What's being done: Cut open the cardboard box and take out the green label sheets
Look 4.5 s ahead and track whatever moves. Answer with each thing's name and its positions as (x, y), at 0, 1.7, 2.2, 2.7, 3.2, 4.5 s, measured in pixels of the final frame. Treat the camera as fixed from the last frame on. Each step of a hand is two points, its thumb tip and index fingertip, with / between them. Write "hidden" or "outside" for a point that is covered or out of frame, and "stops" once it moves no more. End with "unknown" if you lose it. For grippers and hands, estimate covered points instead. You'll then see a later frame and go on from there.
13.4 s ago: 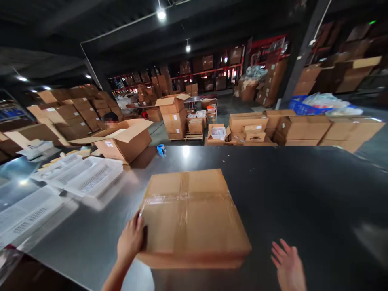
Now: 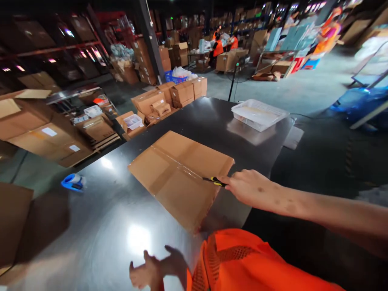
cardboard box: (181, 178) (183, 186) (179, 188) (190, 174) (198, 178) (197, 190)
black and yellow utility knife: (217, 182) (234, 174) stops
left hand: (166, 247)/(162, 236) (157, 265)/(160, 266) (181, 187)/(175, 189) (178, 185)/(173, 187) (239, 223)/(245, 237) (243, 261)/(193, 229)
right hand: (231, 185)/(222, 185) (232, 167)/(233, 171) (217, 194)/(212, 190) (237, 130)/(236, 133) (233, 146)/(231, 147) (250, 174)/(230, 150)

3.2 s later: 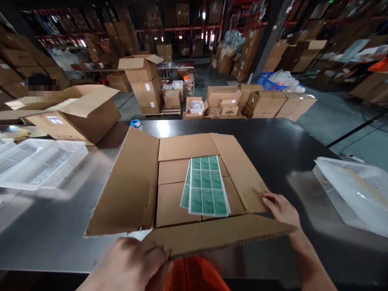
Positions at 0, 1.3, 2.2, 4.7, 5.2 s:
cardboard box: (191, 190) (189, 198) (192, 191) (194, 188) (194, 188)
left hand: (169, 261)/(165, 277) (168, 290)/(161, 220) (165, 212)/(159, 193) (190, 165)/(186, 165) (197, 163)/(195, 170)
right hand: (264, 197)/(263, 196) (258, 244)/(259, 198) (242, 225)/(253, 200) (214, 215)/(221, 193) (202, 217)/(212, 194)

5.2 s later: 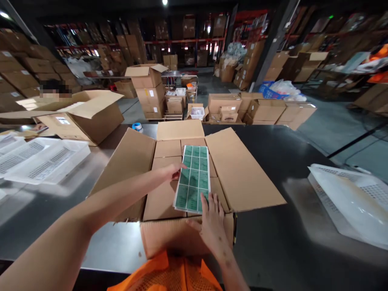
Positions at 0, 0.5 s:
right hand: (189, 215)/(201, 195) (197, 212)/(206, 193)

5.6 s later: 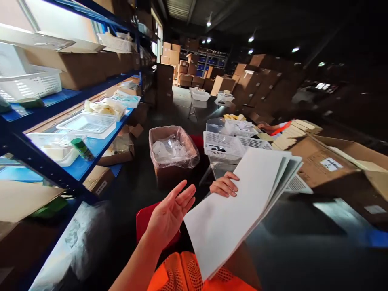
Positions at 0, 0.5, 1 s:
left hand: (175, 189)/(184, 180) outside/(273, 263) outside

